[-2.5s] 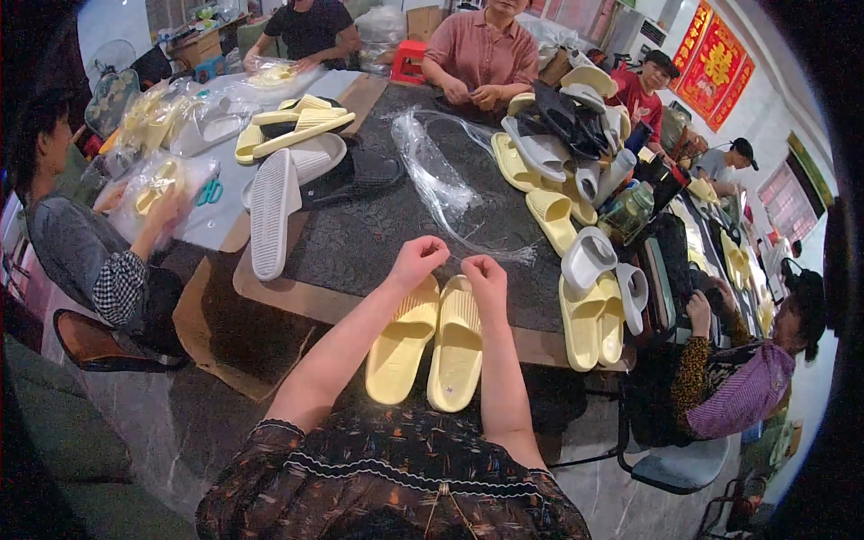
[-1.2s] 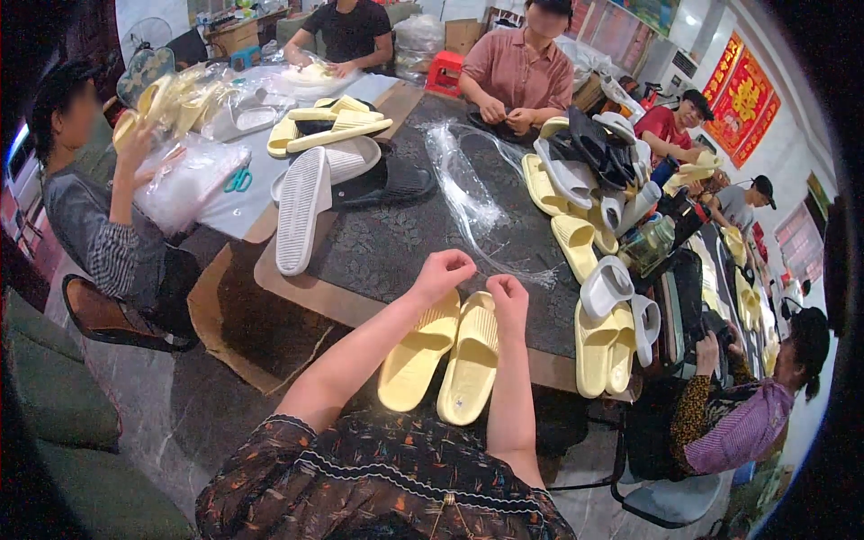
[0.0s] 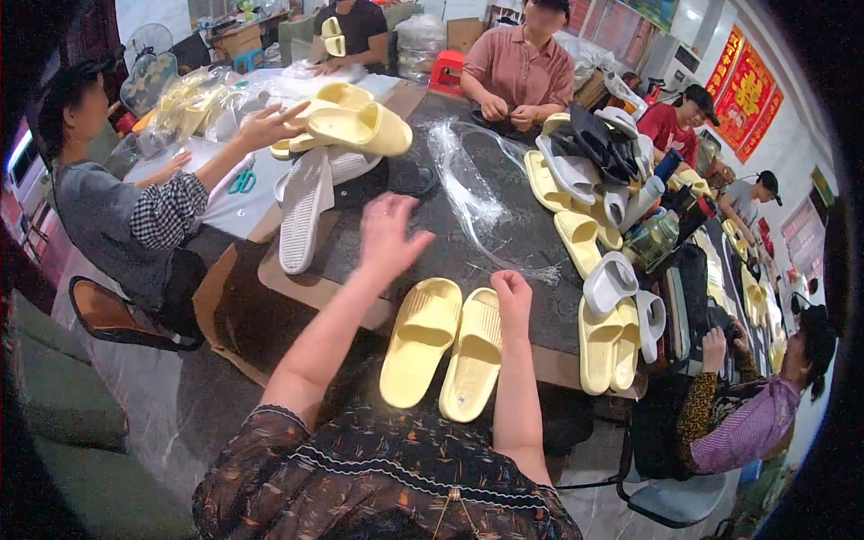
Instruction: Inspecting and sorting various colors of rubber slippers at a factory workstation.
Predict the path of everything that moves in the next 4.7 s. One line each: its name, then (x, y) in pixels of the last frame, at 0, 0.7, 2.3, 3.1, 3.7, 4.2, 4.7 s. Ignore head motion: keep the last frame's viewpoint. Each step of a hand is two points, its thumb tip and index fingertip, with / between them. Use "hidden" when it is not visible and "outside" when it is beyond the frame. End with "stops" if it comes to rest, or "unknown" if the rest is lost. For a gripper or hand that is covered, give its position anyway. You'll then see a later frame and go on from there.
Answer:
yellow rubber slipper: (420, 343) (420, 343) (569, 321) (577, 264) stops
yellow rubber slipper: (473, 355) (473, 355) (610, 299) (638, 268) stops
light grey rubber slipper: (304, 211) (304, 149) (366, 227) (416, 251) (458, 296) (443, 295) (407, 272)
light grey rubber slipper: (346, 163) (335, 207) (421, 279) (465, 303) (488, 325) (473, 335) (463, 329)
left hand: (422, 237)/(406, 201) (291, 178)/(289, 152) (328, 270)/(347, 236) (386, 285)/(401, 251) (453, 324)/(464, 315) (426, 307)/(410, 270) (382, 264)/(422, 268)
right hand: (493, 275)/(493, 276) (495, 275)/(496, 277) (629, 309)/(634, 301) (464, 322)/(484, 293) (469, 311)/(482, 285) (440, 327)/(461, 289) (483, 325)/(500, 304)

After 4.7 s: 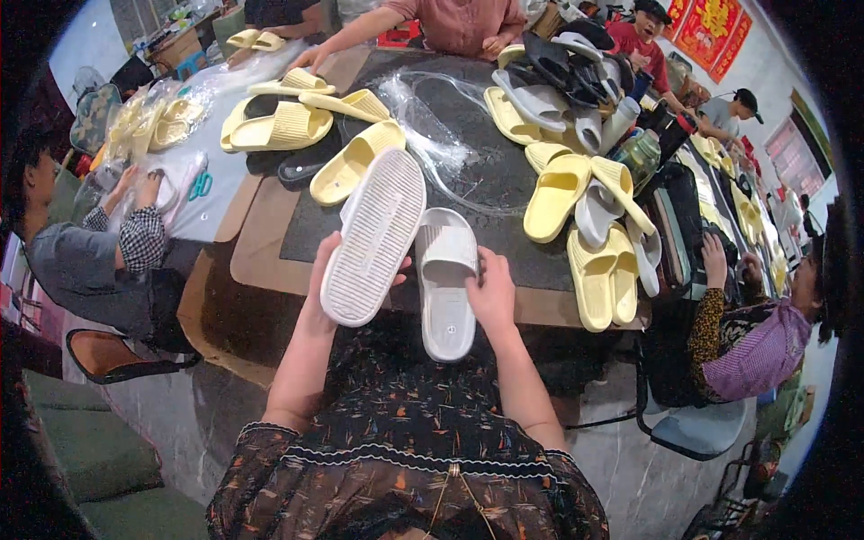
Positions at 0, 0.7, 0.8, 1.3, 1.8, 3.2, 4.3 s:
light grey rubber slipper: (373, 236) (379, 262) (385, 277) (403, 278) (411, 287) (412, 300) (412, 300)
light grey rubber slipper: (447, 283) (440, 284) (431, 287) (472, 275) (468, 290) (469, 308) (469, 308)
left hand: (343, 234)/(389, 229) (362, 268)/(351, 238) (379, 283)/(373, 246) (378, 280)/(376, 244) (380, 272)/(382, 253) (443, 214)/(443, 213) (443, 218)/(443, 216)
right hand: (467, 276)/(482, 250) (468, 276)/(472, 249) (461, 277)/(463, 249) (493, 269)/(502, 249) (495, 289)/(509, 263) (458, 226)/(456, 229) (459, 227)/(457, 224)

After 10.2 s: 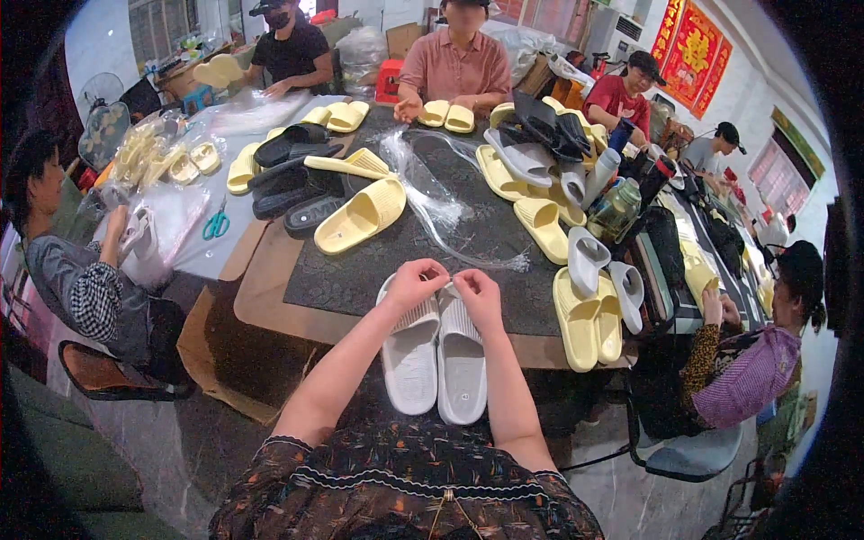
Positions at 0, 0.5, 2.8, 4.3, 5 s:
light grey rubber slipper: (409, 348) (409, 348) (409, 348) (404, 338) (581, 251)
light grey rubber slipper: (460, 354) (460, 354) (460, 354) (461, 343) (622, 274)
light grey rubber slipper: hidden hidden (250, 243) (261, 235) (411, 332)
light grey rubber slipper: hidden hidden (299, 250) (304, 258) (470, 309)
right hand: (458, 277)/(458, 277) (459, 277)/(460, 277) (461, 275)/(461, 275) (423, 344)/(452, 349) (596, 254)/(617, 253)

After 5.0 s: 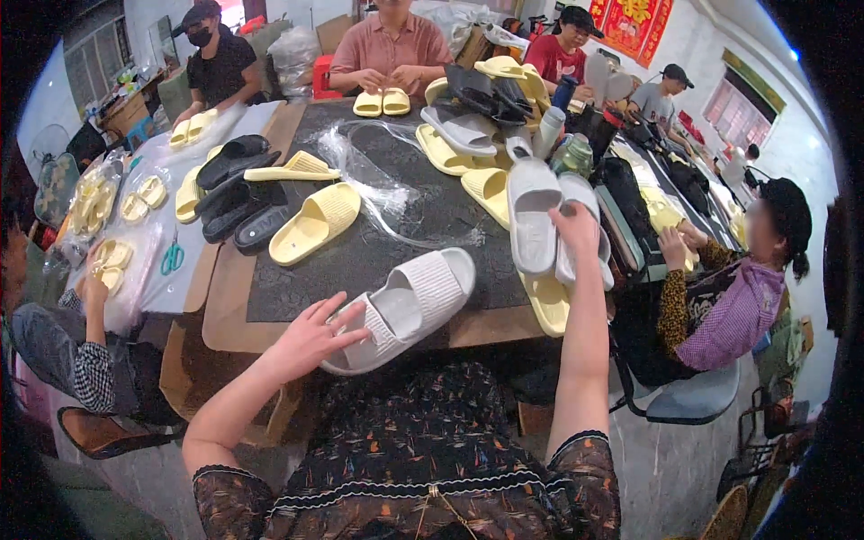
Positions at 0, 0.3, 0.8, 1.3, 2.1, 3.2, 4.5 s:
light grey rubber slipper: (533, 213) (497, 219) stops
light grey rubber slipper: (581, 229) (531, 251) stops
light grey rubber slipper: (371, 328) (361, 321) (357, 315) (349, 328) (366, 342) stops
light grey rubber slipper: (427, 293) (423, 282) (420, 281) (429, 294) (426, 331) stops
left hand: (330, 341)/(368, 332) (385, 347)/(352, 303) (392, 323)/(352, 290) (371, 328)/(347, 298) (382, 323)/(395, 293) (389, 323)/(407, 296) unknown
right hand: (549, 214)/(572, 209) (450, 277)/(477, 239) (418, 306)/(426, 269) (439, 309)/(444, 276) (446, 323)/(436, 311) (432, 225)/(434, 222) (451, 211)/(452, 208)

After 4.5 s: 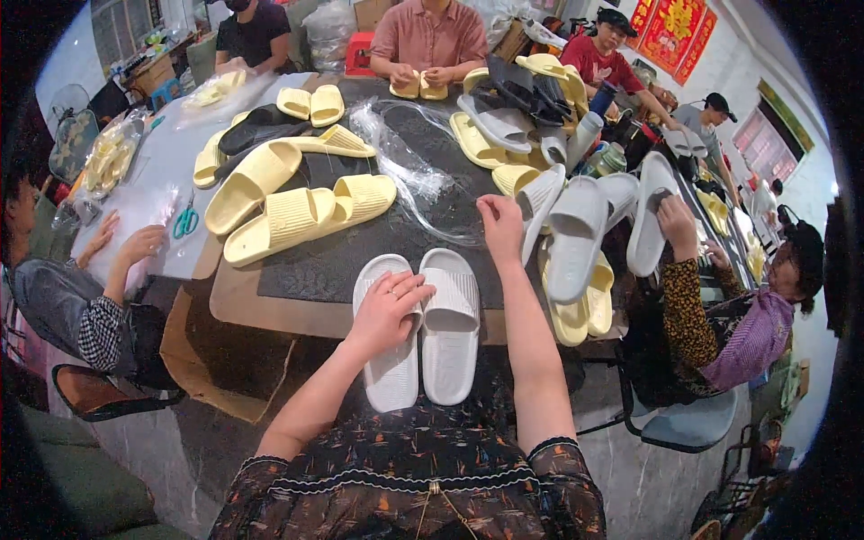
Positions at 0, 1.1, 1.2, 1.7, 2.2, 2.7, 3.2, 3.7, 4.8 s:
thin clear plastic tag fastener: hidden hidden (468, 226) (452, 228) (455, 233) (458, 220) (445, 208) (443, 292) hidden
right hand: (484, 204)/(486, 202) (479, 236)/(479, 226) (474, 237)/(476, 219) (463, 249)/(456, 229) (470, 246)/(470, 235) (481, 216)/(485, 214) (485, 250)/(507, 261) (434, 355)/(444, 284) (401, 384)/(408, 383)

